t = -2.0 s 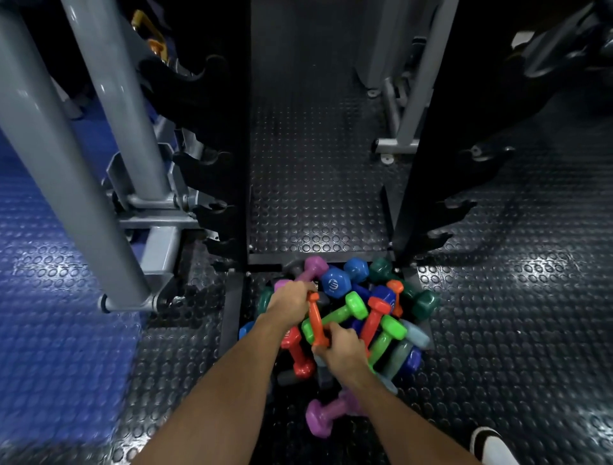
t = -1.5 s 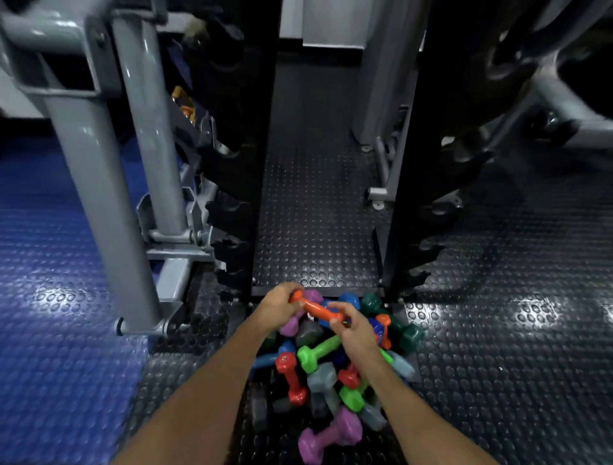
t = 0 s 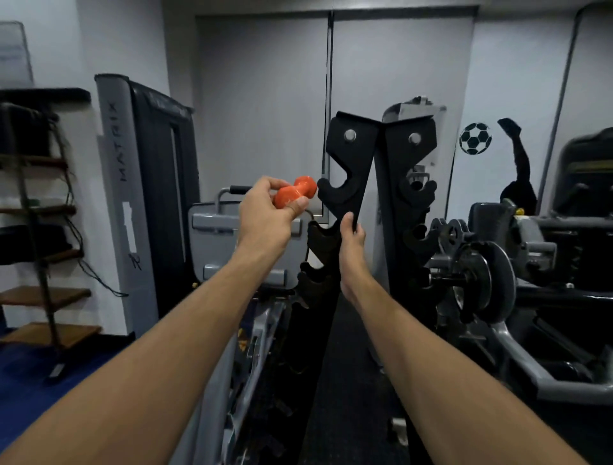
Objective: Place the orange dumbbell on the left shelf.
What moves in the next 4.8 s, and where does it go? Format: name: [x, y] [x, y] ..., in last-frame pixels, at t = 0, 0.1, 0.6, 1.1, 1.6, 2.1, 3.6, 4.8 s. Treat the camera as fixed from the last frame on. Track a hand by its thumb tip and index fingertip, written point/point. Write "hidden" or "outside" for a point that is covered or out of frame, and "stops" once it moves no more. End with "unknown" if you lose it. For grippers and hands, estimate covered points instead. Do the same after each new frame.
orange dumbbell: [295, 192] [298, 180] [320, 166] [336, 171] [335, 173] [334, 174] stops
left hand: [309, 197]/[292, 185] [312, 184]/[295, 172] [335, 173]/[319, 157] [351, 178]/[334, 160] [352, 180]/[334, 164] [353, 183]/[333, 167] [348, 188]/[333, 167] [329, 285]/[303, 263]
right hand: [347, 211]/[355, 220] [339, 210]/[349, 221] [320, 224]/[350, 216] [325, 230]/[351, 216] [325, 230]/[351, 214] [323, 228]/[349, 213] [325, 236]/[350, 217] [335, 329]/[358, 294]

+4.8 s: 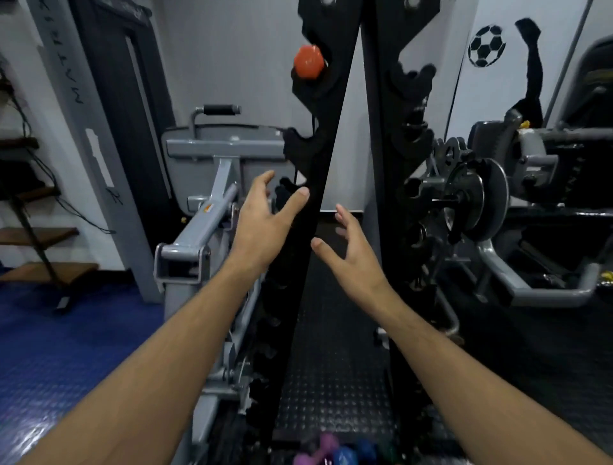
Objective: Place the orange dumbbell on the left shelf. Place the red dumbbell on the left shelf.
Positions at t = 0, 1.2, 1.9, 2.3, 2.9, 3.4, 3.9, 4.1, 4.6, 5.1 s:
red dumbbell: hidden outside outside outside [345, 422] [335, 311] [283, 196] [259, 142] [287, 117] [299, 126]
left hand: [304, 191]/[277, 171] outside outside outside [333, 442]/[329, 431] [321, 338]/[319, 315] [284, 218]/[271, 195] [269, 152]/[251, 127] [303, 121]/[286, 101] [311, 127]/[300, 108]
right hand: [313, 240]/[339, 205] outside outside outside [357, 408]/[364, 401] [345, 292]/[350, 293] [320, 183]/[328, 180] [300, 155]/[325, 145] [306, 176]/[315, 147] [307, 179]/[318, 145]

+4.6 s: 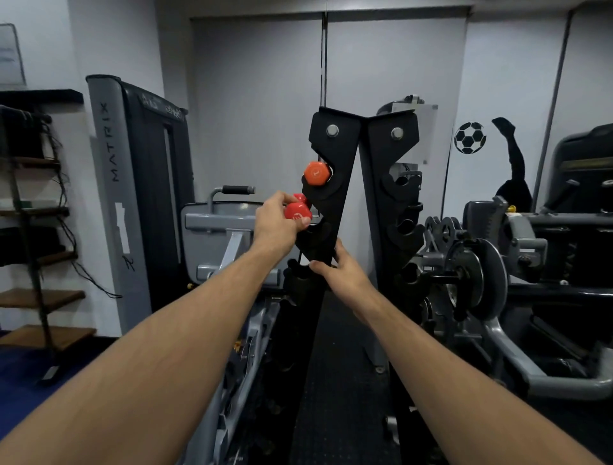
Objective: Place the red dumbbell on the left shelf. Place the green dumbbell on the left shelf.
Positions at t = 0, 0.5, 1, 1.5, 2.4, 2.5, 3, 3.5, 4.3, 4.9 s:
red dumbbell: [297, 210] [307, 216] [307, 217] [307, 218] stops
left hand: [311, 218]/[297, 201] [317, 221]/[308, 205] [318, 221]/[307, 206] [318, 224]/[305, 207] [316, 225]/[303, 210] [316, 238]/[301, 216] [302, 398]/[283, 378] outside outside outside
right hand: [312, 262]/[320, 236] [313, 266]/[323, 235] [312, 267]/[328, 235] [314, 268]/[327, 236] [315, 274]/[327, 238] [316, 285]/[335, 250] [335, 425]/[358, 383] outside outside outside

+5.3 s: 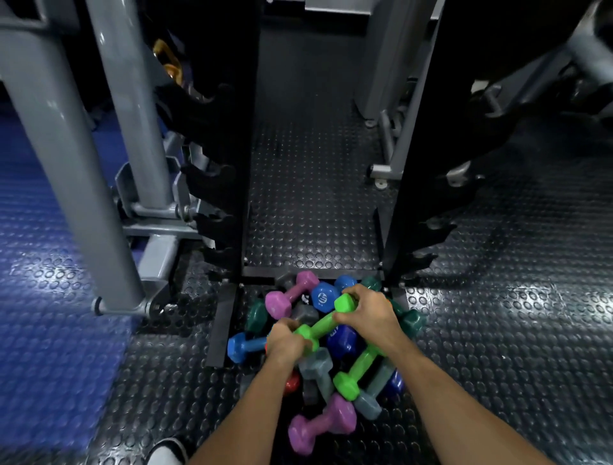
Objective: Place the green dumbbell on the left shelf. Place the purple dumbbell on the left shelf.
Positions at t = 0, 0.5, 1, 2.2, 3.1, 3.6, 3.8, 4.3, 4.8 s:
bright green dumbbell: [325, 324] [322, 268] hidden hidden hidden hidden hidden hidden hidden
left hand: [313, 349]/[299, 329] [303, 298]/[296, 285] [270, 122]/outside unknown
right hand: [334, 317]/[343, 293] [341, 250]/[360, 237] outside unknown

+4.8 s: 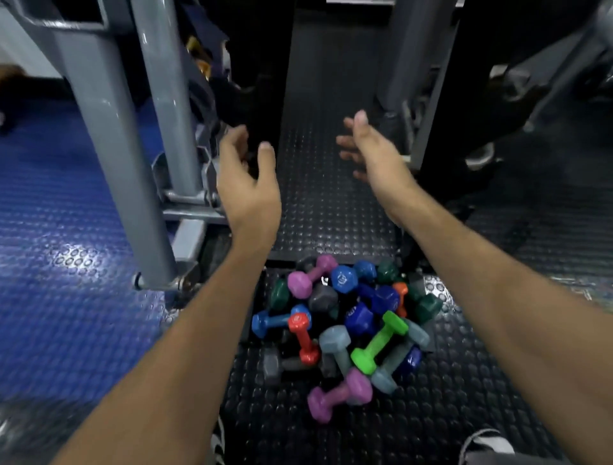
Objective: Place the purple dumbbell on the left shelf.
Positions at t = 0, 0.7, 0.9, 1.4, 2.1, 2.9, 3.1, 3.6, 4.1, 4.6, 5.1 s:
purple dumbbell: [313, 275] [312, 275] [312, 274] [313, 275] [308, 235] outside hidden hidden hidden hidden hidden
left hand: [263, 148]/[248, 136] [310, 272]/[286, 273] [321, 286]/[293, 276] [314, 290]/[295, 275] [302, 243]/[284, 232] [221, 94]/[204, 29] outside unknown
right hand: [356, 115]/[339, 124] [325, 255]/[327, 256] [323, 263]/[327, 263] [331, 265]/[334, 263] [333, 217]/[333, 218] [353, 7]/outside outside outside unknown

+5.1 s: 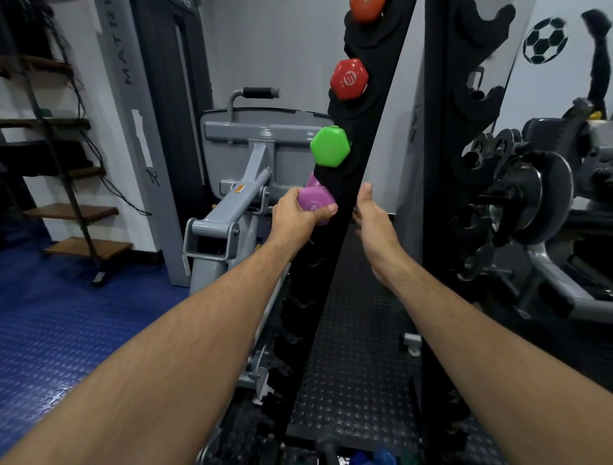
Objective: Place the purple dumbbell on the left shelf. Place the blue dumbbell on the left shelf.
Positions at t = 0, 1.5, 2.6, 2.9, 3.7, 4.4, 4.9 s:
blue dumbbell: [376, 458] [376, 458] outside outside [357, 414] [325, 336] [254, 292]
left hand: [337, 208]/[314, 196] [335, 444]/[325, 443] outside/[363, 458] outside/[365, 462] [350, 417]/[346, 411] [318, 352]/[315, 334] [268, 306]/[259, 284]
right hand: [364, 178]/[348, 185] [362, 453]/[374, 433] [382, 453]/[386, 450] [381, 451]/[386, 454] [371, 405]/[373, 404] [341, 313]/[344, 308] [340, 228]/[341, 235]

